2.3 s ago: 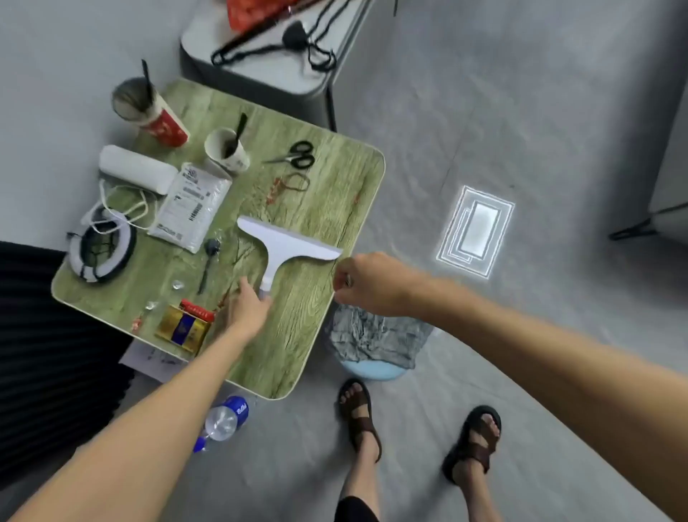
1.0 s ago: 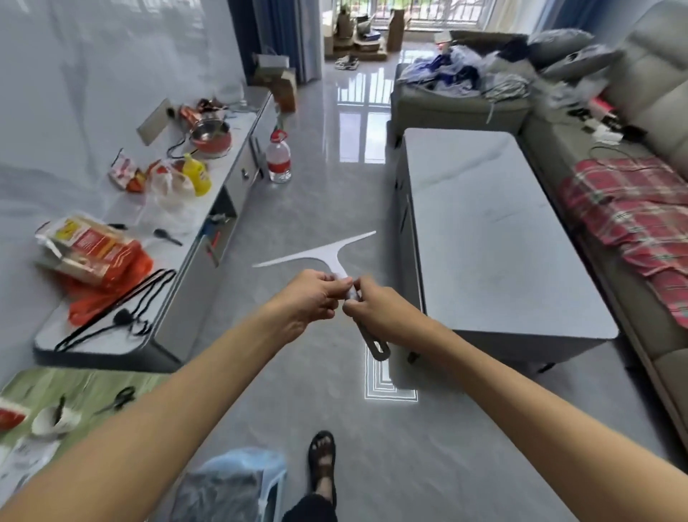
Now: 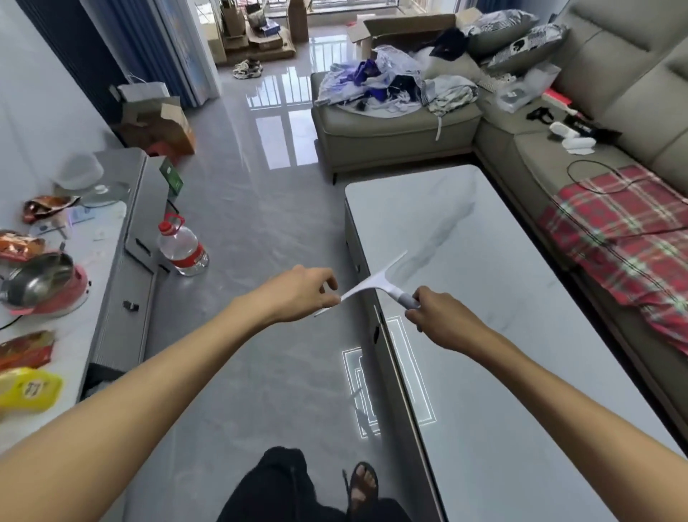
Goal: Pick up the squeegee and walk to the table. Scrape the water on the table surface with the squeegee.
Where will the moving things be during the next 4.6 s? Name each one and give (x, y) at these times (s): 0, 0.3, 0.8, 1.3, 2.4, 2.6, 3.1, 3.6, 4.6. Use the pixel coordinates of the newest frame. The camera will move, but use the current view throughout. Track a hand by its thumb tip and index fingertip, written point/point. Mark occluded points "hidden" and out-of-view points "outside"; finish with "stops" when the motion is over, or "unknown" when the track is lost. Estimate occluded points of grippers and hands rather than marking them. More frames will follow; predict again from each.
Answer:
white squeegee: (380, 283) (359, 204) (371, 175) (354, 178) (357, 185) (376, 203) (363, 179) (399, 189) (423, 181)
left hand: (338, 292)/(333, 288) (308, 191)/(309, 195) (337, 158)/(335, 161) (348, 180)/(353, 178) (349, 184)/(352, 185) (354, 191)/(358, 191) (352, 176)/(354, 176) (370, 181)/(373, 179) (393, 177)/(396, 174)
right hand: (407, 303)/(416, 308) (377, 215)/(385, 229) (382, 178)/(387, 188) (364, 182)/(367, 187) (368, 192)/(371, 197) (388, 210)/(389, 214) (371, 183)/(375, 189) (412, 192)/(411, 199) (434, 187)/(433, 194)

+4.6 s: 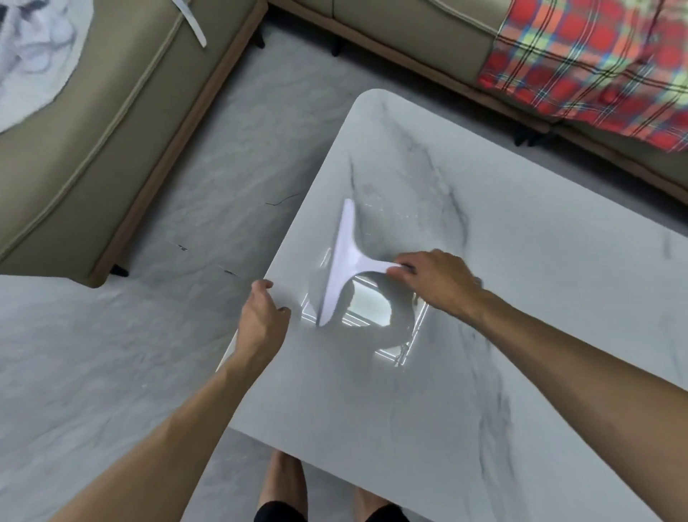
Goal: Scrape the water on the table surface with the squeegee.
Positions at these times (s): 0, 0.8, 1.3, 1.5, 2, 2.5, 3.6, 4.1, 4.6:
white squeegee: (356, 263) (344, 136) (483, 242) (429, 147) (449, 160) (541, 158) (491, 203) (552, 272) (439, 240)
left hand: (283, 309)/(272, 284) (350, 287)/(302, 241) (344, 277)/(307, 231) (367, 271)/(324, 216) (367, 270)/(327, 218) (356, 270)/(350, 226) (373, 291)/(366, 248) (356, 299)/(358, 259) (325, 343)/(324, 302)
right hand: (402, 270)/(408, 280) (372, 155)/(360, 142) (525, 262)/(505, 242) (465, 167)/(449, 148) (488, 191)/(474, 175) (550, 175)/(538, 167) (513, 244)/(504, 224) (586, 299)/(575, 274) (465, 281)/(455, 255)

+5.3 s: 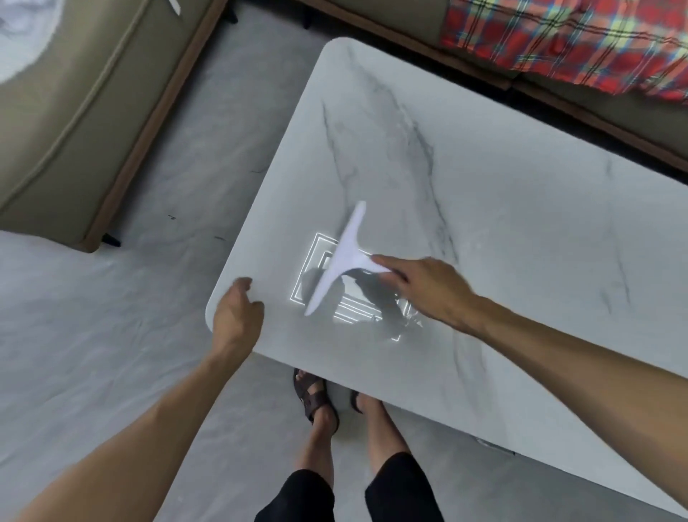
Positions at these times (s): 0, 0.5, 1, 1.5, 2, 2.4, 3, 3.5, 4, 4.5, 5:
white squeegee: (353, 258) (304, 310) (411, 348) (429, 373) (455, 393) (426, 341) (523, 361) (509, 406) (474, 411) (476, 382) (547, 402)
left hand: (251, 305)/(246, 280) (242, 332)/(236, 302) (309, 344)/(310, 310) (352, 378)/(358, 356) (365, 367)/(361, 348) (364, 356)/(360, 334) (416, 357)/(412, 336) (416, 381)/(419, 368) (396, 365)/(391, 353) (397, 388)/(396, 373) (411, 380)/(416, 377)
right hand: (386, 271)/(372, 254) (346, 319)/(327, 304) (452, 364)/(433, 340) (472, 384)/(452, 366) (487, 398)/(468, 383) (457, 342)/(443, 333) (565, 373)/(548, 358) (555, 410)/(536, 399) (506, 411)/(492, 406) (522, 389)/(504, 377) (595, 415)/(576, 406)

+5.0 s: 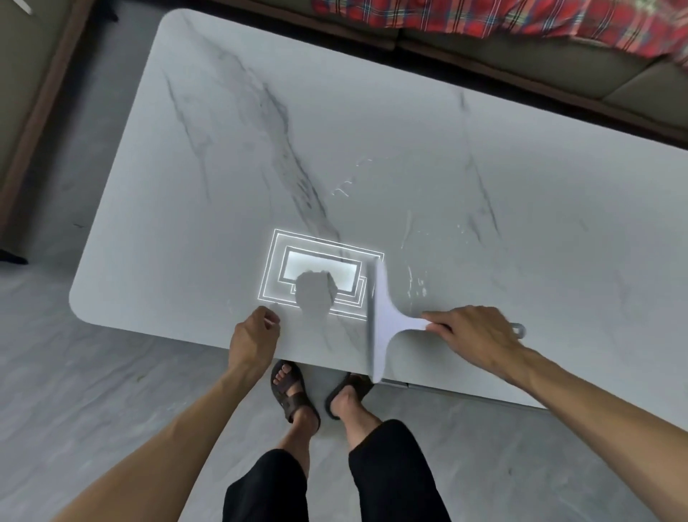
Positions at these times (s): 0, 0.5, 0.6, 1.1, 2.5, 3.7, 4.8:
white squeegee: (393, 321) (195, 329) (217, 325) (429, 258) (457, 158) (451, 199) (390, 211)
left hand: (270, 325)/(276, 322) (185, 343)/(165, 327) (196, 342)/(177, 322) (324, 283)/(312, 263) (341, 219)/(292, 180) (316, 220)/(294, 208) (308, 214)/(301, 202)
right hand: (430, 322)/(421, 319) (229, 324)/(225, 322) (247, 317)/(242, 314) (471, 251)/(453, 245) (491, 188)/(480, 168) (493, 215)/(473, 199) (435, 220)/(410, 204)

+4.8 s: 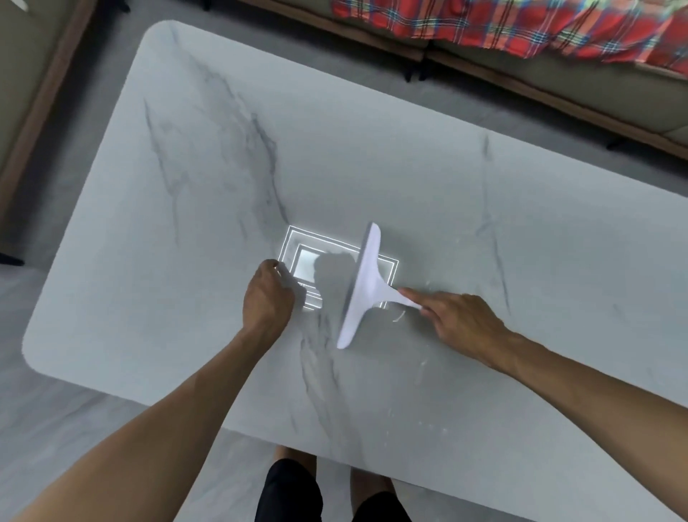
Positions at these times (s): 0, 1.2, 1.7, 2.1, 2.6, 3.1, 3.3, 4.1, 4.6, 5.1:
white squeegee: (375, 288) (529, 152) (575, 263) (595, 185) (582, 245) (486, 227) (527, 300) (432, 493) (388, 470) (558, 432)
left hand: (279, 283)/(275, 265) (415, 304)/(390, 236) (417, 305)/(390, 238) (416, 304)/(389, 237) (419, 303)/(392, 236) (397, 324)/(386, 309) (411, 355)/(403, 336) (328, 483)/(323, 442) (345, 491)/(336, 444) (388, 483)/(382, 450)
right hand: (427, 307)/(399, 284) (545, 178)/(536, 158) (604, 290)/(599, 265) (599, 216)/(591, 209) (596, 275)/(593, 255) (522, 264)/(506, 238) (573, 335)/(551, 308) (469, 502)/(441, 476) (426, 466)/(402, 448) (608, 447)/(577, 424)

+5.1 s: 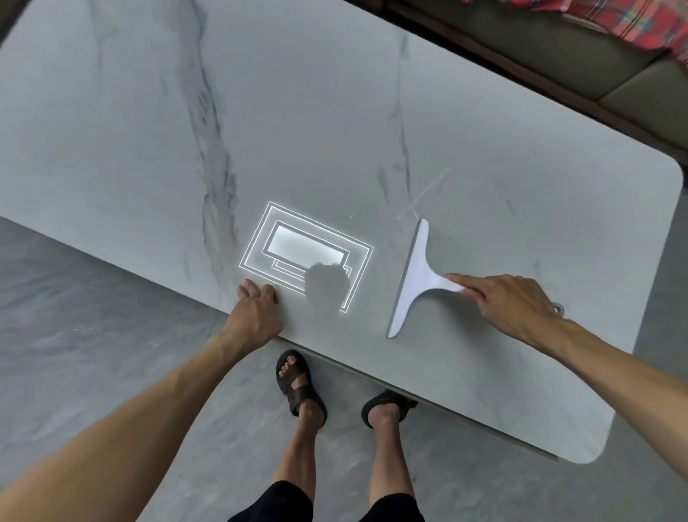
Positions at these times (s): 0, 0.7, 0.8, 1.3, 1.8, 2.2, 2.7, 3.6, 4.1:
white squeegee: (425, 279) (409, 333) (439, 331) (344, 344) (341, 261) (475, 243) (427, 305) (530, 317) (488, 377)
left hand: (265, 325)/(269, 303) (322, 350)/(328, 336) (326, 349)/(331, 335) (284, 328)/(285, 317) (290, 310)/(284, 290) (355, 318)/(353, 298) (339, 322)/(340, 303) (390, 340)/(384, 315) (410, 367)/(408, 342)
right hand: (463, 285)/(443, 272) (447, 335)/(432, 324) (483, 331)/(467, 322) (373, 337)/(367, 334) (377, 254)/(373, 259) (517, 252)/(508, 256) (471, 309)/(456, 296) (571, 328)/(554, 316) (524, 376)/(506, 368)

